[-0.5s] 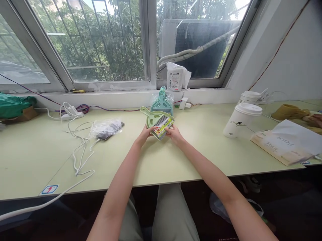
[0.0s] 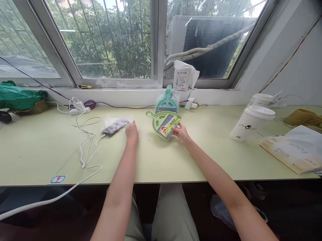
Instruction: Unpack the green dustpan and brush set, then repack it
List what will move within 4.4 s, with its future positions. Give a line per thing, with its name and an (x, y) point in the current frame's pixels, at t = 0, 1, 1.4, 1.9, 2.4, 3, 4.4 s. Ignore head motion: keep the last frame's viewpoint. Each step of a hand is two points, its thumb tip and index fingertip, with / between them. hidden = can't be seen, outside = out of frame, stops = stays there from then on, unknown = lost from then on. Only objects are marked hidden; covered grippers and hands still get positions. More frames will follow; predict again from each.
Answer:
green dustpan and brush set: (166, 124) (167, 128) (164, 128) (165, 122) (168, 118) (169, 116) (162, 122)
clear plastic packaging bag: (117, 124) (137, 124) (143, 119) (149, 112) (161, 111) (169, 114) (163, 122)
left hand: (133, 130)/(135, 121) (140, 129)/(143, 128) (149, 123)/(152, 120) (146, 115)/(137, 112) (166, 123)/(167, 120) (167, 124)/(168, 120) (157, 128)/(160, 126)
right hand: (171, 127)/(174, 123) (174, 129)/(175, 125) (170, 129)/(170, 126) (170, 125)/(171, 123) (172, 123)/(174, 122) (174, 123)/(175, 121) (176, 122)/(174, 123)

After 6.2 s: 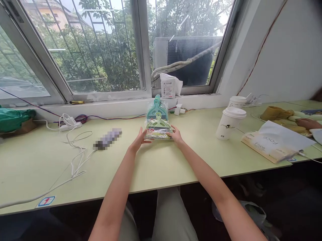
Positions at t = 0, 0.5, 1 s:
green dustpan and brush set: (158, 128) (155, 126) (131, 120)
clear plastic packaging bag: (158, 129) (155, 126) (131, 122)
left hand: (149, 131)/(144, 126) (147, 132)/(146, 131) (123, 127)/(121, 125)
right hand: (166, 132)/(170, 125) (163, 132)/(165, 125) (160, 138)/(157, 136)

